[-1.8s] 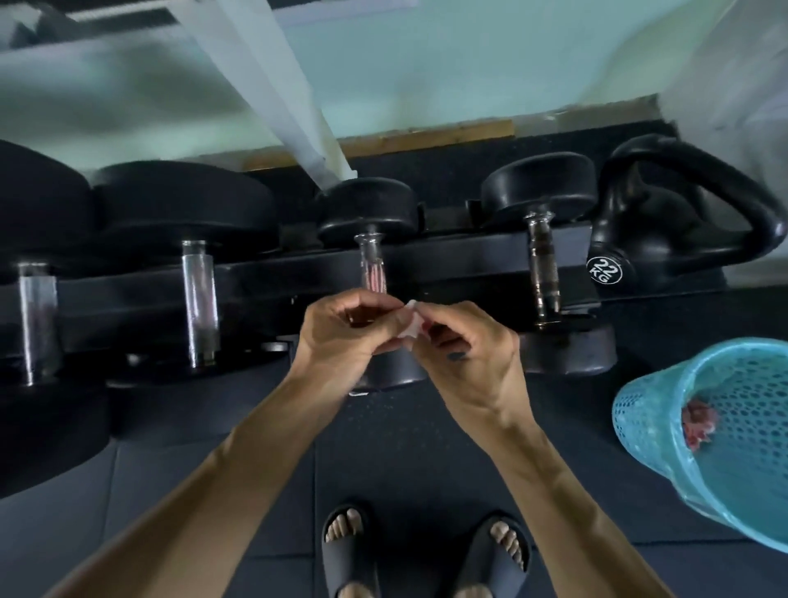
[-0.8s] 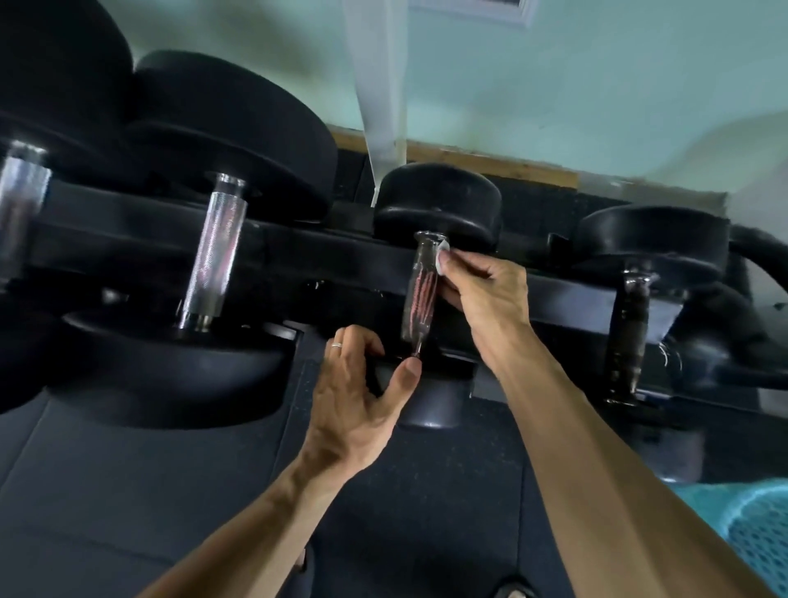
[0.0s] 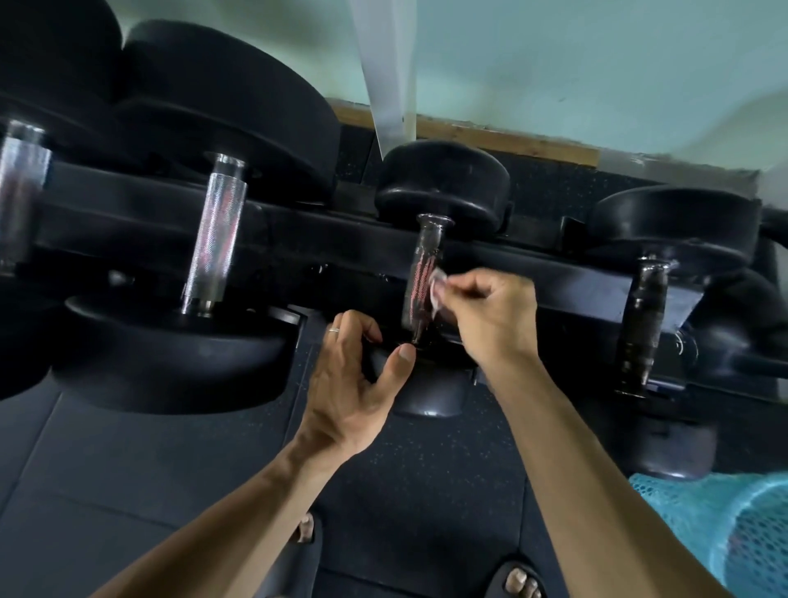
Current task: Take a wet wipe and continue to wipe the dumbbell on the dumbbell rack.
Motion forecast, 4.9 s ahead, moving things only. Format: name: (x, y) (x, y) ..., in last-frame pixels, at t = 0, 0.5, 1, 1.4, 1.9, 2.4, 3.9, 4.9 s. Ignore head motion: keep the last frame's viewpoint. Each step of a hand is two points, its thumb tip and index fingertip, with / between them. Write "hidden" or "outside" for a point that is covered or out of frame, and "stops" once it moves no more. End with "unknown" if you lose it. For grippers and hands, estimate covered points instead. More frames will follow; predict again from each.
pink-stained white wet wipe: (437, 290) (439, 269) (440, 291) (447, 266) (437, 319) (443, 291) (431, 247) (474, 310)
left hand: (405, 344)/(380, 345) (405, 345)/(380, 344) (407, 344)/(381, 343) (408, 343)/(380, 344) (410, 341)/(380, 344) (409, 340)/(380, 344) (414, 345)/(383, 344) (436, 328)/(422, 310)
right hand: (428, 282)/(433, 281) (432, 267)/(441, 269) (435, 298)/(435, 292) (442, 269)/(436, 254) (431, 327)/(416, 313) (454, 287)/(434, 277) (478, 243)/(450, 242) (492, 312)/(476, 293)

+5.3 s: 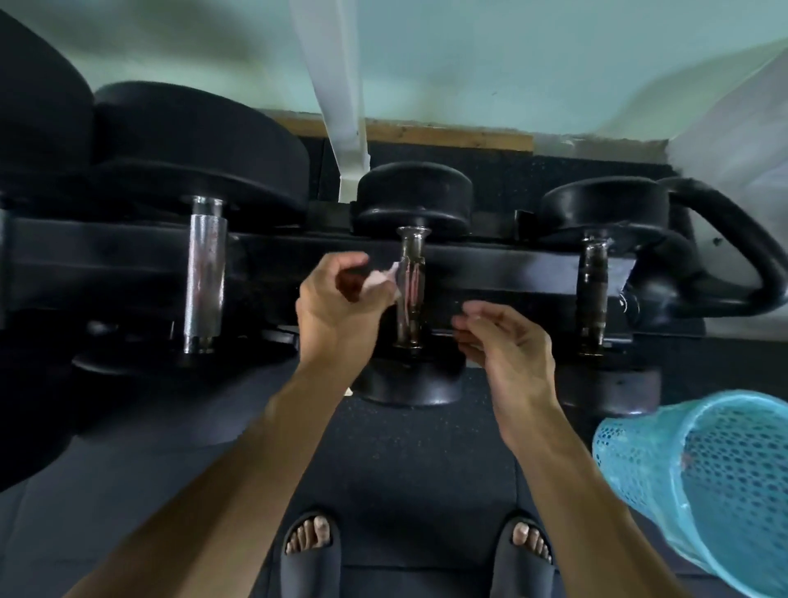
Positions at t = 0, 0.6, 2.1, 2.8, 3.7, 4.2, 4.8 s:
pink-stained white wet wipe: (382, 282) (396, 268) (395, 311) (399, 296) (405, 299) (412, 291) (421, 262)
left hand: (395, 276)/(378, 265) (401, 259)/(399, 251) (399, 323)/(393, 308) (404, 300)/(395, 290) (415, 302)/(402, 300) (413, 275)/(407, 268) (423, 253)/(421, 250)
right hand: (467, 319)/(462, 306) (433, 349)/(442, 330) (427, 352)/(440, 329) (431, 354)/(439, 332) (430, 351)/(436, 331) (432, 350)/(434, 332) (436, 356)/(439, 333)

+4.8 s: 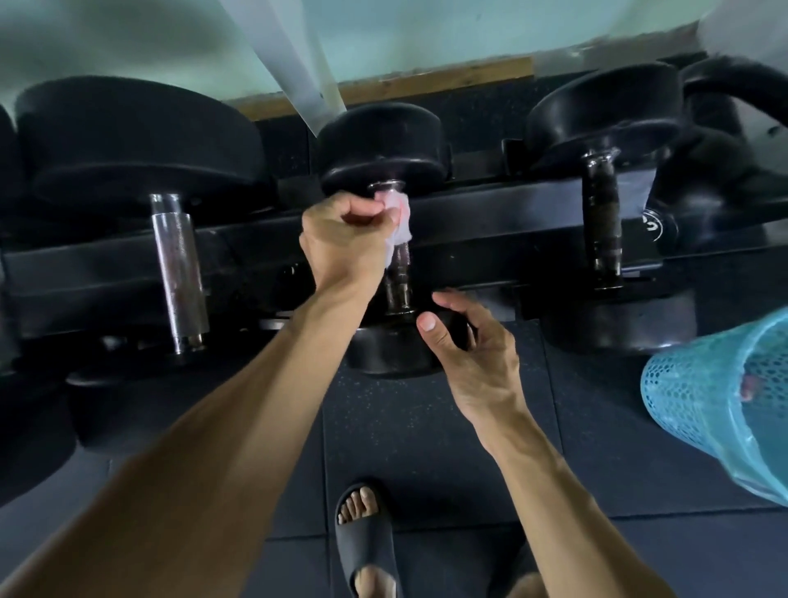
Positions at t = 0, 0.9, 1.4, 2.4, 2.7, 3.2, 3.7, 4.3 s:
pink-stained white wet wipe: (394, 219) (411, 255) (415, 299) (416, 257) (368, 308) (222, 345) (228, 299) (197, 299)
left hand: (397, 210)/(389, 207) (406, 257)/(411, 247) (408, 294)/(417, 293) (406, 246)/(404, 258) (381, 302)/(374, 301) (214, 357)/(216, 329) (177, 366)/(167, 349) (196, 361)/(170, 359)
right hand: (420, 318)/(427, 294) (419, 320)/(427, 298) (414, 324)/(434, 290) (414, 327)/(439, 295) (419, 325)/(438, 289) (233, 359)/(218, 335) (236, 293)/(221, 297) (201, 302)/(205, 303)

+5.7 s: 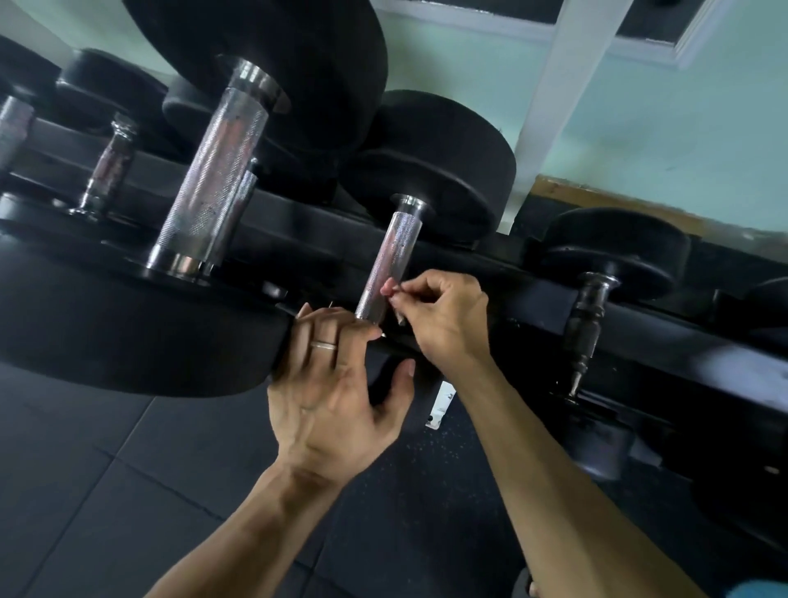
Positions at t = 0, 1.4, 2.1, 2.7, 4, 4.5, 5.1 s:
pink-stained white wet wipe: (390, 291) hidden (410, 267) hidden (371, 255) (373, 258) (394, 268)
right hand: (391, 295)/(392, 297) (396, 315)/(392, 304) (406, 282)/(403, 265) (442, 225)/(410, 227) (422, 247)/(371, 245) (424, 256)/(379, 245) (406, 267)/(394, 265)

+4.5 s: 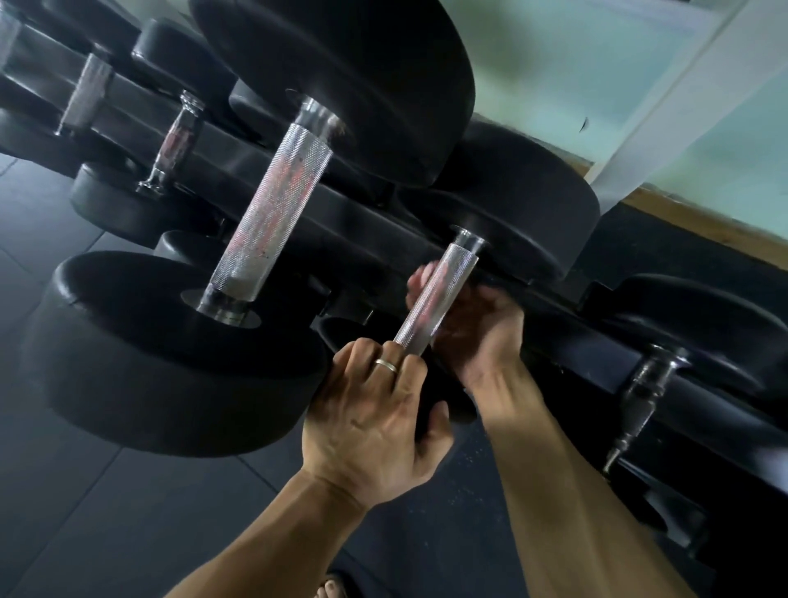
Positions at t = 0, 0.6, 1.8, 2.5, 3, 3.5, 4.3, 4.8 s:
pink-stained white wet wipe: (420, 282) (440, 299) (123, 370) (342, 250) (436, 274) (457, 267) (447, 254) (436, 275)
left hand: (431, 393)/(398, 382) (431, 393)/(398, 380) (143, 377)/(160, 368) (341, 255)/(340, 256) (436, 280)/(428, 269) (469, 279)/(446, 274) (439, 250)/(446, 254) (440, 283)/(431, 276)
right hand: (473, 287)/(428, 270) (453, 303)/(440, 294) (293, 386)/(292, 367) (405, 358)/(442, 357) (379, 336)/(440, 361) (391, 347)/(445, 373) (400, 354)/(444, 375) (404, 362)/(440, 376)

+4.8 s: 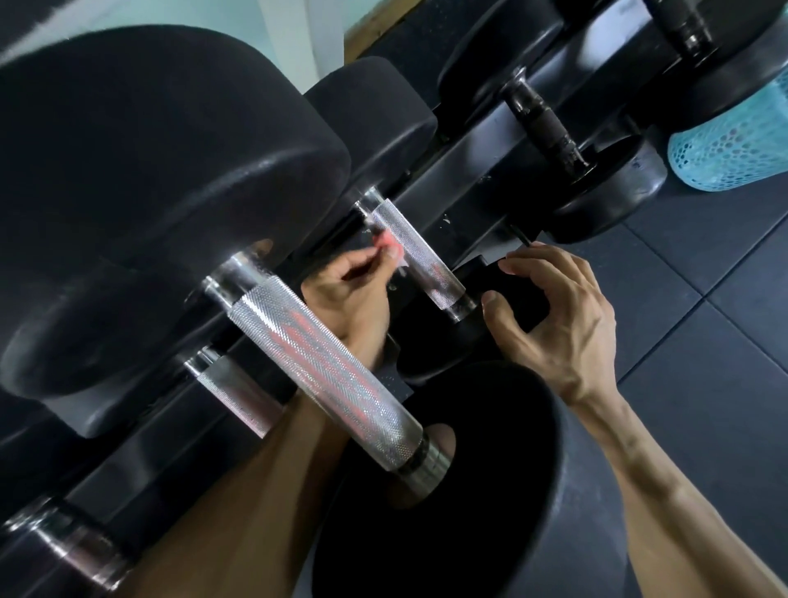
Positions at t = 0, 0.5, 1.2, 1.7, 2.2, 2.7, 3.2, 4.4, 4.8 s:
pink-stained white wet wipe: (389, 247) (410, 260) (431, 252) (430, 240) (445, 255) (421, 224) (458, 268) (399, 215) (388, 234)
left hand: (398, 245)/(390, 252) (416, 267)/(405, 270) (442, 248)/(436, 270) (432, 252)/(436, 251) (441, 264)/(446, 256) (429, 218)/(424, 222) (470, 259)/(450, 286) (402, 223)/(407, 230) (401, 237)/(399, 248)
right hand: (490, 289)/(497, 267) (497, 287)/(504, 261) (496, 294)/(540, 239) (499, 292)/(537, 241) stops

